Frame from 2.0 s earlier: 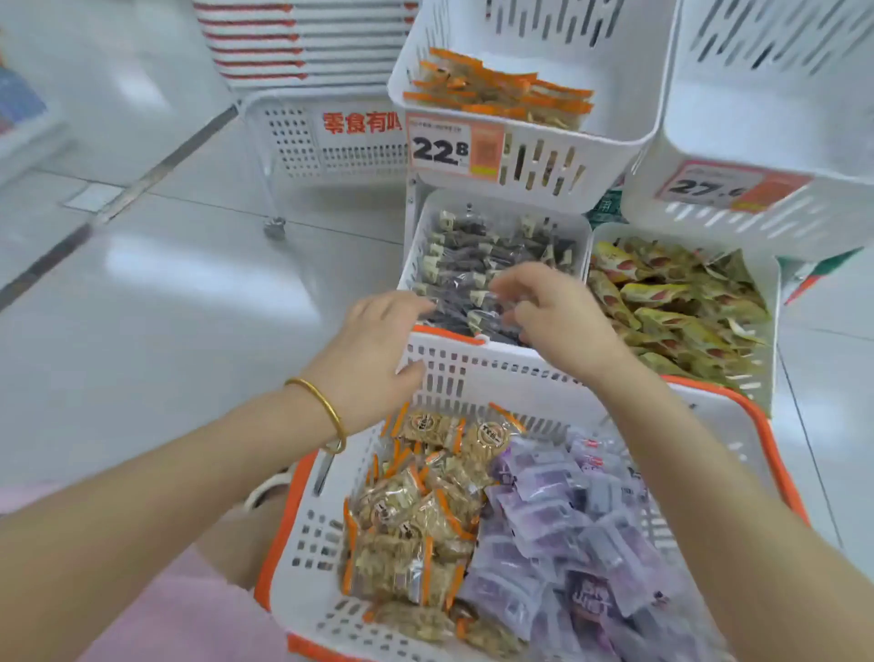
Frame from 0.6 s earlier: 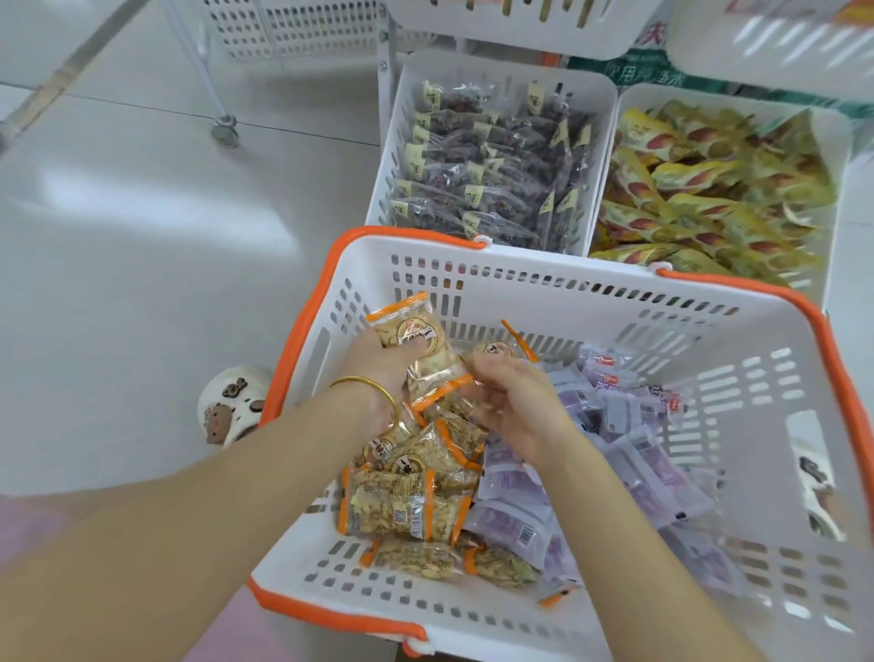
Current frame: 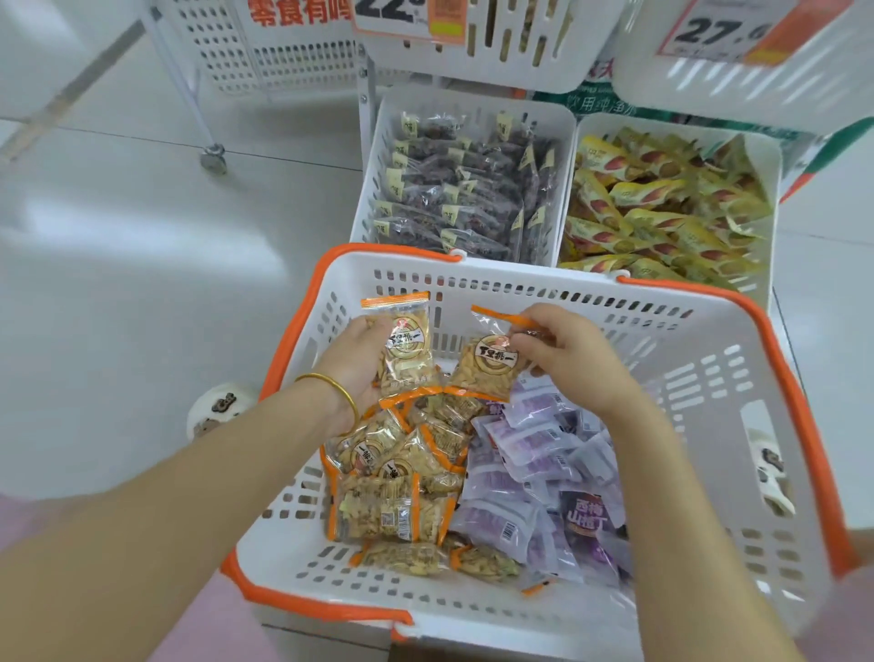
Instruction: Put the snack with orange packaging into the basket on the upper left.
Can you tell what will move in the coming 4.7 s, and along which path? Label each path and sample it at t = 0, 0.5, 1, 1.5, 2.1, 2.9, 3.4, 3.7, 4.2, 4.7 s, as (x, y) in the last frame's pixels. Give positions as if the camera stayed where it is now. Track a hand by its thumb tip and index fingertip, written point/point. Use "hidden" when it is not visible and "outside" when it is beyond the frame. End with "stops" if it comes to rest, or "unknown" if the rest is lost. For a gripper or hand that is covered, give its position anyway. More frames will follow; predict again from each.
orange-edged snack packet: (404, 344) (433, 307) hidden hidden hidden hidden hidden hidden hidden hidden
orange-edged snack packet: (489, 356) (484, 312) (534, 35) outside outside hidden hidden hidden hidden hidden
orange-edged snack packet: hidden hidden hidden hidden hidden hidden (418, 381) (445, 371) (409, 392) (457, 367)
left hand: (388, 313)/(400, 319) (452, 211)/(457, 261) (548, 70)/outside outside outside (408, 56)/(402, 36) (328, 394)/(339, 347) (338, 384)/(347, 340) (358, 389)/(361, 347) (405, 343)/(386, 325)
right hand: (513, 334)/(509, 335) (508, 281)/(517, 290) (550, 27)/(541, 14) outside outside outside (438, 391)/(441, 357) (452, 343)/(463, 358) (421, 420)/(447, 424) (479, 336)/(482, 362)

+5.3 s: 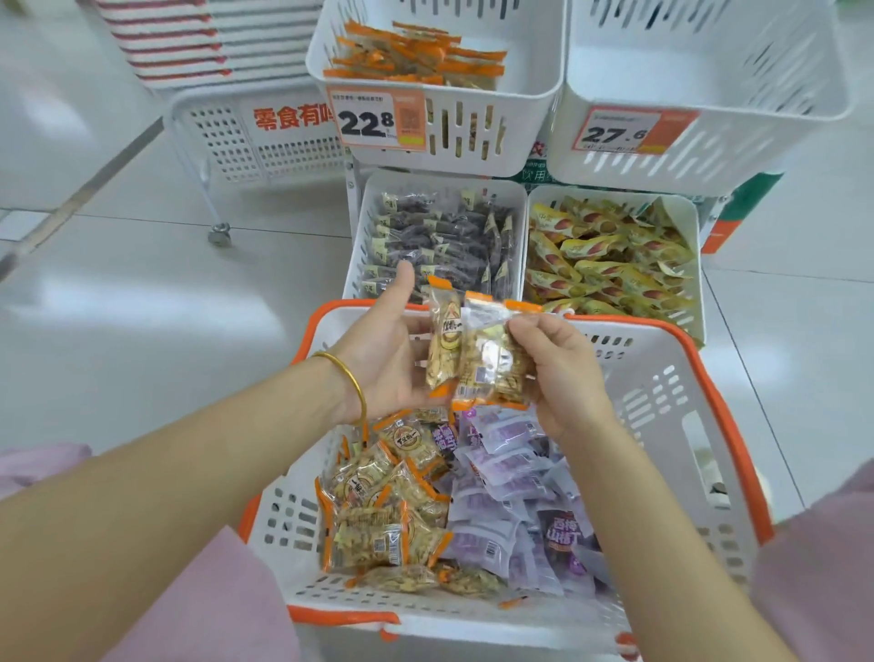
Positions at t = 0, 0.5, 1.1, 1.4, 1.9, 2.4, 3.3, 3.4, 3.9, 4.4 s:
orange-edged snack packet: (492, 355) (456, 326) (485, 322) (485, 244) outside (470, 27) hidden hidden hidden hidden
left hand: (412, 259)/(469, 328) (495, 362)/(478, 310) (499, 346)/(488, 323) (485, 295)/(478, 254) (440, 85)/(414, 33) (439, 122)/(418, 65) (315, 424)/(330, 395) (316, 426)/(331, 396) (319, 435)/(331, 408) (333, 431)/(340, 399)
right hand: (506, 323)/(502, 336) (496, 307)/(465, 294) (489, 291)/(499, 258) (493, 260)/(482, 211) outside (501, 27)/(490, 23) (410, 445)/(422, 428) (397, 447)/(412, 446) (369, 414)/(368, 406) (377, 396)/(366, 391)

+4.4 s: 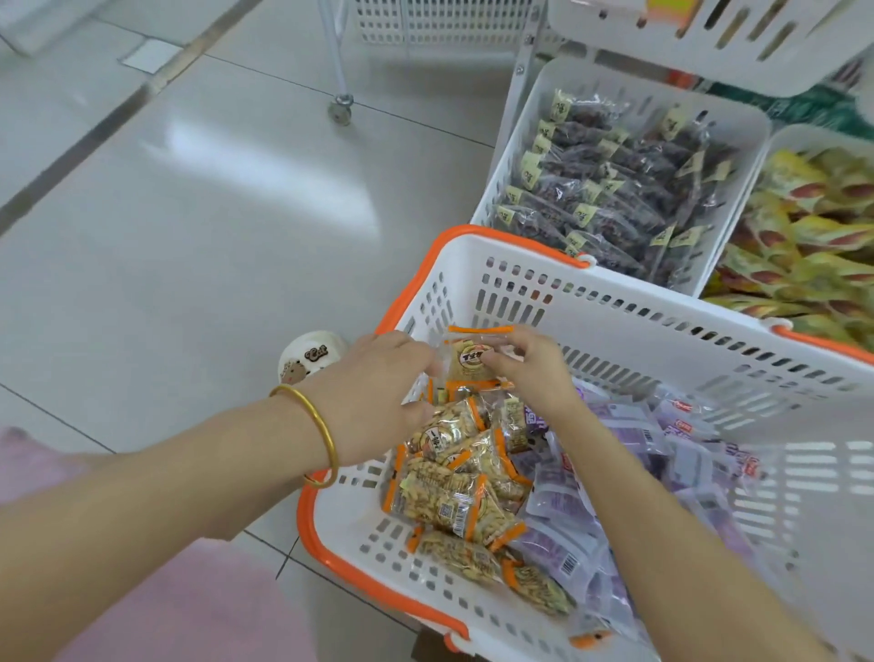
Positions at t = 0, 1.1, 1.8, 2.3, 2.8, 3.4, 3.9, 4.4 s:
orange-edged snack packet: (472, 358) outside outside outside hidden hidden hidden hidden
orange-edged snack packet: hidden hidden hidden hidden (432, 461) (451, 453) (442, 455) (519, 385)
left hand: (440, 394)/(453, 355) (826, 27)/outside outside outside (433, 406)/(453, 369) (463, 400)/(467, 358) (478, 389)/(480, 350) (501, 358)/(470, 302)
right hand: (483, 351)/(473, 343) outside outside outside (492, 397)/(482, 376) (478, 449)/(478, 400) (451, 439)/(474, 440) (540, 377)/(543, 385)

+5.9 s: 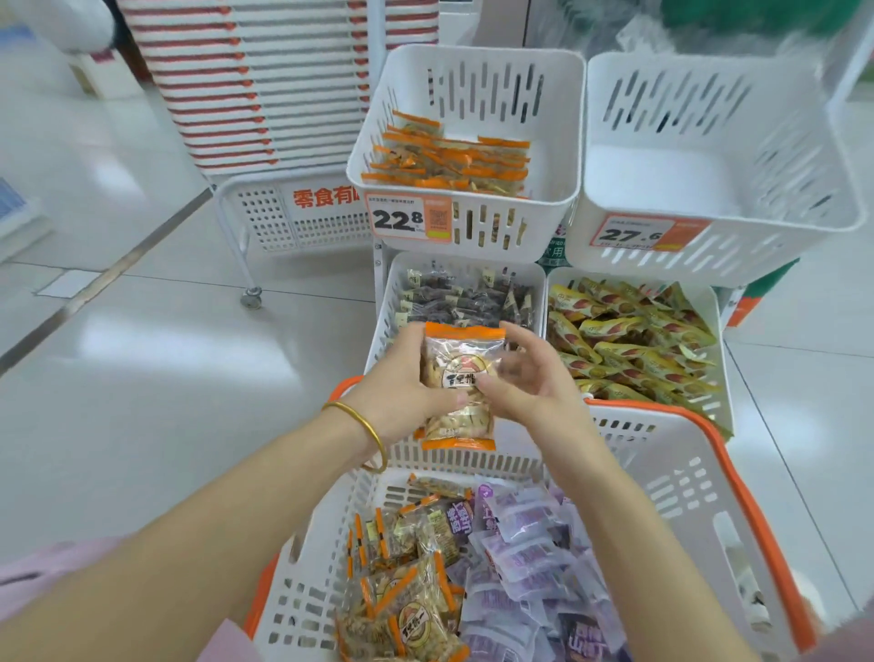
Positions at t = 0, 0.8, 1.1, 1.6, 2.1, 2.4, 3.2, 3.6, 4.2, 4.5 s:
orange-edged snack packet: (460, 386) (460, 128) (455, 130) (435, 115) hidden hidden hidden hidden hidden hidden
orange-edged snack packet: (417, 621) (417, 621) (417, 621) (417, 621) (417, 621) (408, 618) (454, 491) (492, 471) (468, 437) (474, 366)
orange-edged snack packet: hidden hidden hidden hidden hidden hidden (431, 422) (427, 445) (440, 414) hidden
left hand: (470, 392)/(451, 344) (444, 167)/(433, 173) (446, 169)/(434, 177) (402, 257)/(399, 259) (349, 526)/(361, 494) (378, 511)/(382, 475) (419, 434)/(417, 435) (406, 402)/(406, 396) (495, 430)/(462, 395) (479, 400)/(458, 320)
right hand: (476, 373)/(494, 325) (483, 110)/(474, 107) (466, 127)/(463, 117) (475, 143)/(447, 122) (417, 544)/(416, 534) (406, 616)/(402, 556) (467, 484)/(457, 448) (516, 459)/(508, 432) (484, 415)/(500, 408) (486, 354)/(492, 305)

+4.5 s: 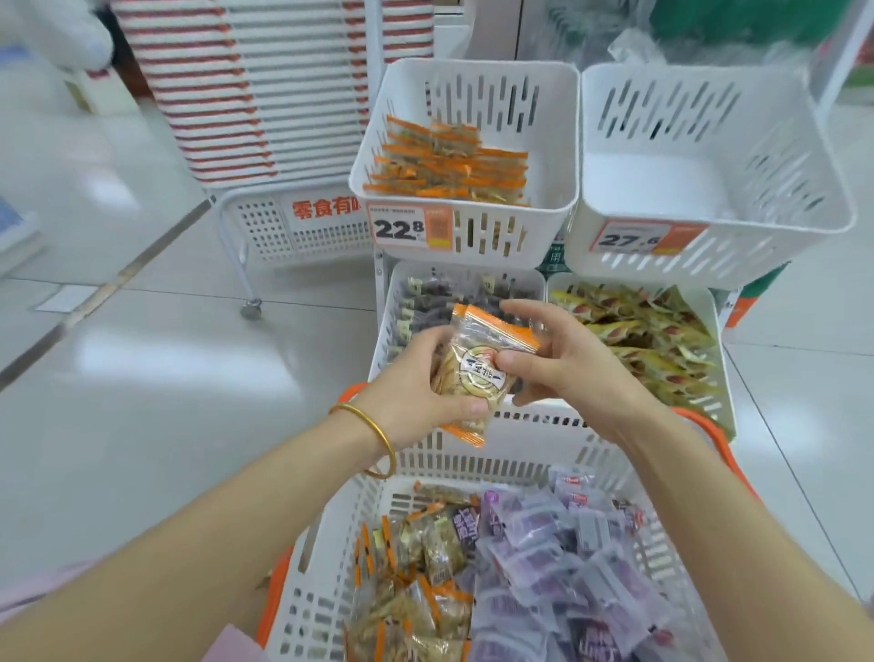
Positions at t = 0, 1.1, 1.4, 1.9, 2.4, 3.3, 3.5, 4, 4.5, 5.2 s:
orange-edged snack packet: (481, 371) (496, 131) hidden hidden hidden hidden hidden hidden hidden hidden
orange-edged snack packet: (426, 648) (426, 648) (426, 648) (426, 648) (413, 658) (557, 459) (594, 392) (567, 379) (573, 394) (552, 366)
orange-edged snack packet: hidden hidden hidden hidden hidden (493, 436) (499, 399) (520, 393) (522, 399) (517, 355)
left hand: (488, 405)/(464, 326) (458, 169)/(454, 163) (427, 316)/(432, 303) (389, 539)/(398, 510) (379, 541)/(383, 513) (488, 446)/(494, 406) (508, 403)/(492, 415) (528, 405)/(528, 374) (527, 357)/(510, 312) (524, 301)/(530, 328)
right hand: (493, 359)/(497, 312) (534, 109)/(508, 101) (525, 276)/(478, 249) (481, 553)/(461, 544) (392, 659)/(406, 644) (535, 433)/(537, 432) (584, 367)/(593, 365) (575, 351)/(580, 349) (571, 367)/(604, 368) (558, 325)/(556, 318)

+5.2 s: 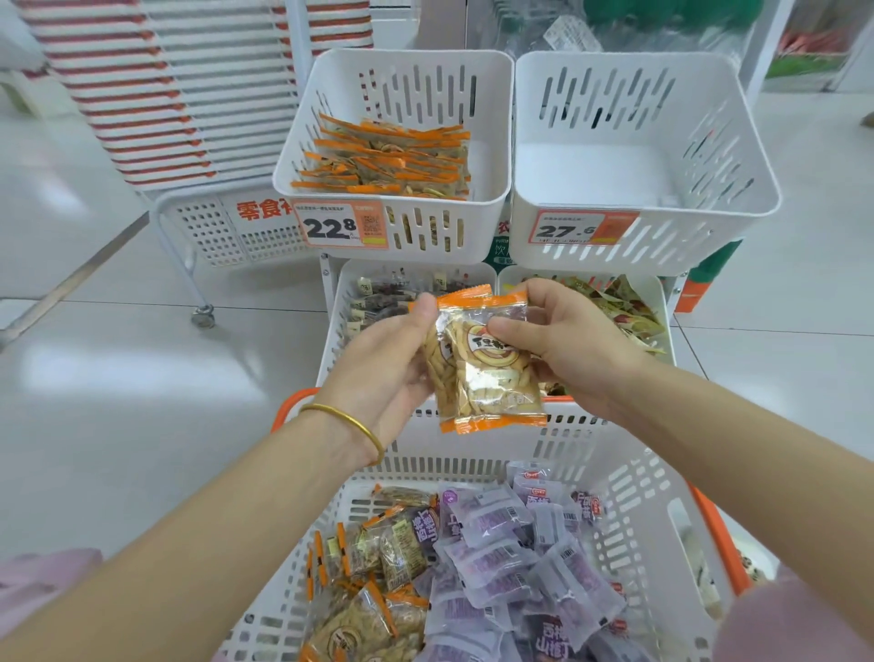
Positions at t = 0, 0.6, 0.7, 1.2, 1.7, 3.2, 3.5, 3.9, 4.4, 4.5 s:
orange-edged snack packet: (490, 363) (457, 318) (437, 267) (352, 48) (346, 101) hidden hidden hidden (361, 129) (361, 129)
orange-edged snack packet: hidden hidden hidden hidden hidden (285, 573) (302, 562) (393, 510) (453, 409) (438, 405)
orange-edged snack packet: hidden hidden hidden hidden hidden (362, 550) (369, 533) (414, 459) (543, 457) (545, 452)
left hand: (441, 299)/(456, 326) (467, 339)/(438, 261) (445, 295)/(416, 204) (352, 162)/(347, 161) (350, 168)/(352, 171) (277, 553)/(298, 519) (290, 552)/(303, 519) (410, 443)/(419, 488) (452, 401)/(433, 398) (433, 395)/(424, 393)
right hand: (485, 321)/(484, 314) (468, 287)/(461, 273) (455, 247)/(441, 229) (372, 42)/(370, 41) (358, 96)/(366, 99) (390, 530)/(354, 514) (382, 530)/(380, 526) (425, 466)/(410, 444) (534, 426)/(540, 418) (539, 400)/(530, 389)

